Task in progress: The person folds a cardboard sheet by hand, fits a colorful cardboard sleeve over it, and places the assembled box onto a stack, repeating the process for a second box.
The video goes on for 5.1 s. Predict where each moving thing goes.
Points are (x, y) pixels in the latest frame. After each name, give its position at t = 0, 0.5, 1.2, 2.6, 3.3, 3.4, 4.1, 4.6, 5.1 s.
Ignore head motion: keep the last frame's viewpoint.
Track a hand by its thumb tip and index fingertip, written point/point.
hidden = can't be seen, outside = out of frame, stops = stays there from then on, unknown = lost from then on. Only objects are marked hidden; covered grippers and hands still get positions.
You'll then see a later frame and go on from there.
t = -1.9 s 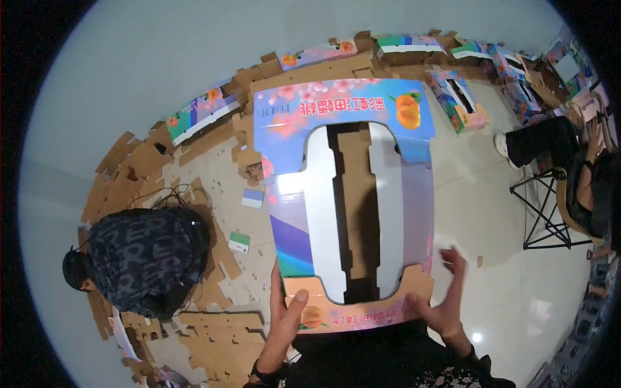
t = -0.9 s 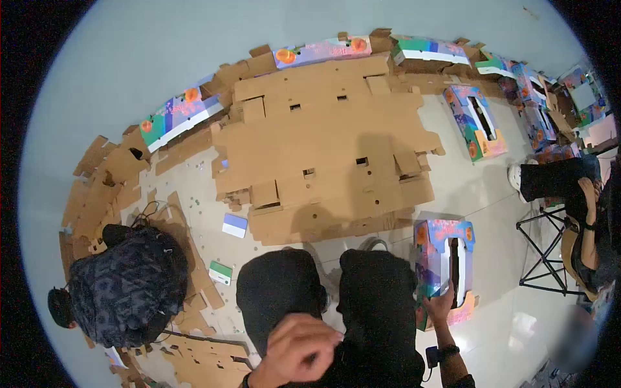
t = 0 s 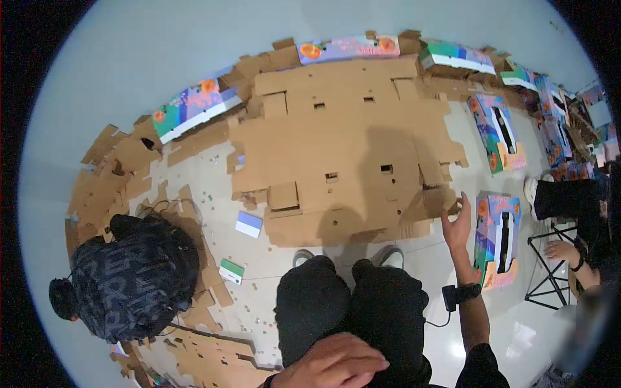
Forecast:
colorful peach-print cardboard box: (344, 150) (347, 142) (331, 285) (378, 302) (396, 316) (391, 313) (374, 301) (375, 301) (379, 300)
left hand: (376, 364)/(379, 364) (384, 357)/(394, 353) outside outside/(233, 384) outside outside outside outside outside
right hand: (445, 207)/(462, 191) (521, 197)/(501, 195) outside outside/(476, 383) outside outside outside outside outside/(452, 387)

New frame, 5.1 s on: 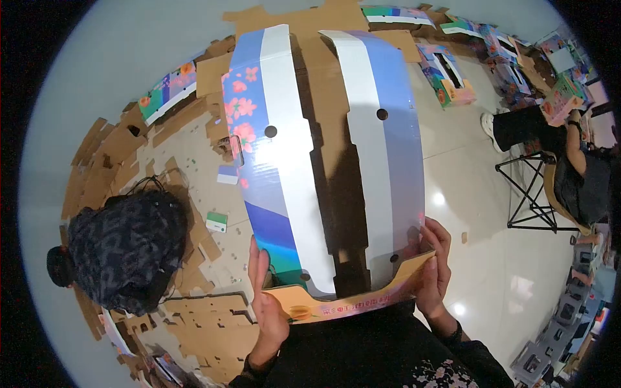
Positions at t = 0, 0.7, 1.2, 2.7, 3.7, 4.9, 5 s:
colorful peach-print cardboard box: (332, 175) (338, 170) (339, 165) (331, 178) (268, 200) (315, 148) (314, 149)
left hand: (265, 292)/(262, 247) (268, 302)/(287, 267) (268, 286)/(281, 266) (335, 317)/(336, 302) (283, 50)/(279, 40) (260, 231)/(264, 201) (265, 242)/(264, 215)
right hand: (432, 257)/(419, 229) (427, 245)/(420, 226) (425, 245)/(419, 228) (375, 304)/(368, 291) (437, 187)/(439, 23) (393, 218)/(396, 194) (397, 234)/(402, 199)

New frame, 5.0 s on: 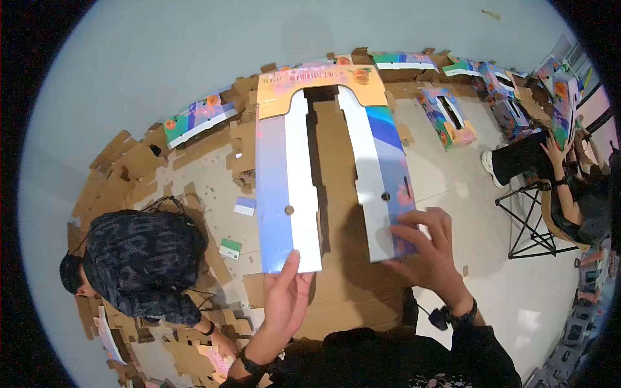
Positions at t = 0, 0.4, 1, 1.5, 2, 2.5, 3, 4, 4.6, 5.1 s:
colorful peach-print cardboard box: (335, 184) (326, 197) (320, 183) (320, 177) (323, 201) (328, 228) (326, 225) (324, 227) (449, 163) (433, 240)
left hand: (292, 255)/(290, 235) (265, 311)/(249, 296) (304, 317)/(284, 293) (302, 291)/(264, 246) (287, 306)/(277, 283) (306, 344)/(263, 297) (289, 324)/(264, 282) (279, 300)/(265, 277) (430, 271)/(412, 207) (298, 227)/(301, 222)
right hand: (397, 253)/(400, 222) (405, 283)/(423, 261) (392, 295)/(390, 274) (388, 276)/(399, 238) (409, 278)/(406, 259) (411, 317)/(425, 265) (421, 289)/(412, 255) (402, 273)/(404, 245) (424, 230)/(464, 197) (413, 258)/(434, 245)

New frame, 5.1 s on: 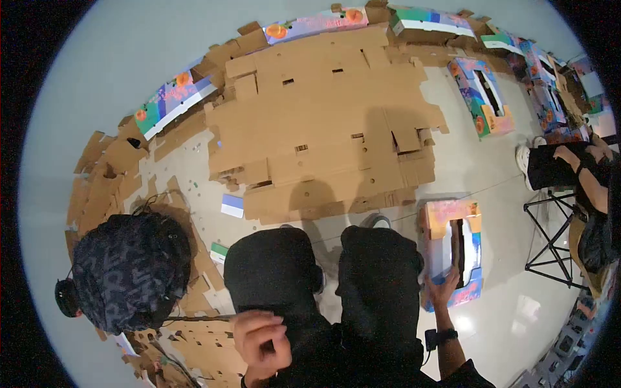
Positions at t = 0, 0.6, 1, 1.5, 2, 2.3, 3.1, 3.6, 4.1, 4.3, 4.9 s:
colorful peach-print cardboard box: (453, 250) (503, 196) stops
colorful peach-print cardboard box: (322, 126) (322, 126) (313, 124) (309, 166) (283, 275) (322, 299) (334, 281) (322, 269) (337, 296) (334, 287) (337, 295)
left hand: (277, 325)/(280, 327) (279, 322)/(285, 323) (286, 321)/(294, 329) (353, 355)/(263, 364) (301, 383)/(298, 387) outside outside/(201, 371) (266, 387)/(232, 371) outside outside outside/(245, 385)
right hand: (428, 277)/(455, 265) (421, 175)/(434, 162) (430, 155)/(431, 158) (257, 371)/(260, 342) outside (435, 379)/(437, 376) outside/(482, 354) outside outside outside outside/(452, 368)

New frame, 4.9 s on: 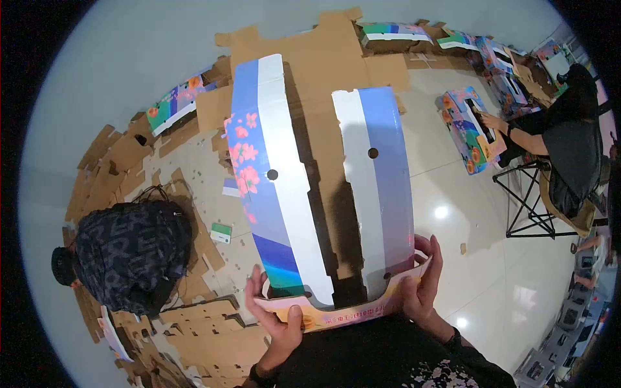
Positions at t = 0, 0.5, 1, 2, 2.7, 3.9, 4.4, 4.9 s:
colorful peach-print cardboard box: (325, 194) (329, 190) (322, 197) (263, 63) (295, 162) (293, 170) (277, 166) (313, 217)
left hand: (294, 305)/(249, 278) (276, 289)/(260, 258) (290, 170)/(248, 101) (235, 153)/(244, 140) (373, 259)/(347, 220) (296, 317)/(283, 301) (282, 283)/(240, 225) (291, 350)/(268, 300)
right hand: (409, 277)/(431, 236) (412, 260)/(414, 230) (360, 136)/(372, 82) (429, 219)/(448, 181) (403, 260)/(408, 241) (385, 293)/(381, 271) (377, 263)/(379, 198) (418, 319)/(405, 273)

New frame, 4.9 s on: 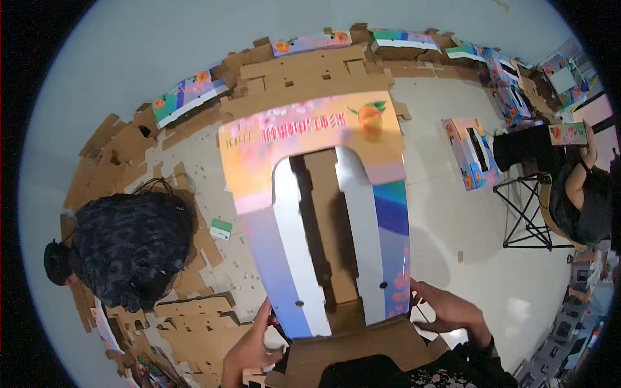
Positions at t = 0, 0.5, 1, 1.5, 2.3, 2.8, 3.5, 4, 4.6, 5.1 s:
colorful peach-print cardboard box: (320, 218) (331, 215) (329, 210) (330, 213) (488, 141) (480, 143) stops
flat brown die-cut cardboard sheet: (310, 76) (310, 76) (310, 76) (310, 76) (310, 76) (310, 76) (310, 76) (286, 76) (335, 200) (318, 218)
left hand: (290, 349)/(269, 298) (284, 311)/(254, 276) (275, 303)/(258, 268) (278, 294)/(260, 267) (444, 254)/(456, 199) (283, 181)/(279, 183) (269, 213)/(272, 207) (255, 237)/(261, 236) (367, 250)/(304, 231) (315, 282)/(316, 267)
right hand: (416, 323)/(406, 277) (410, 289)/(415, 253) (414, 280)/(408, 253) (406, 277)/(407, 255) (466, 201)/(499, 184) (483, 162)/(498, 157) (386, 146)/(398, 134) (410, 85)/(399, 83) (258, 310)/(254, 303) (386, 262)/(405, 231)

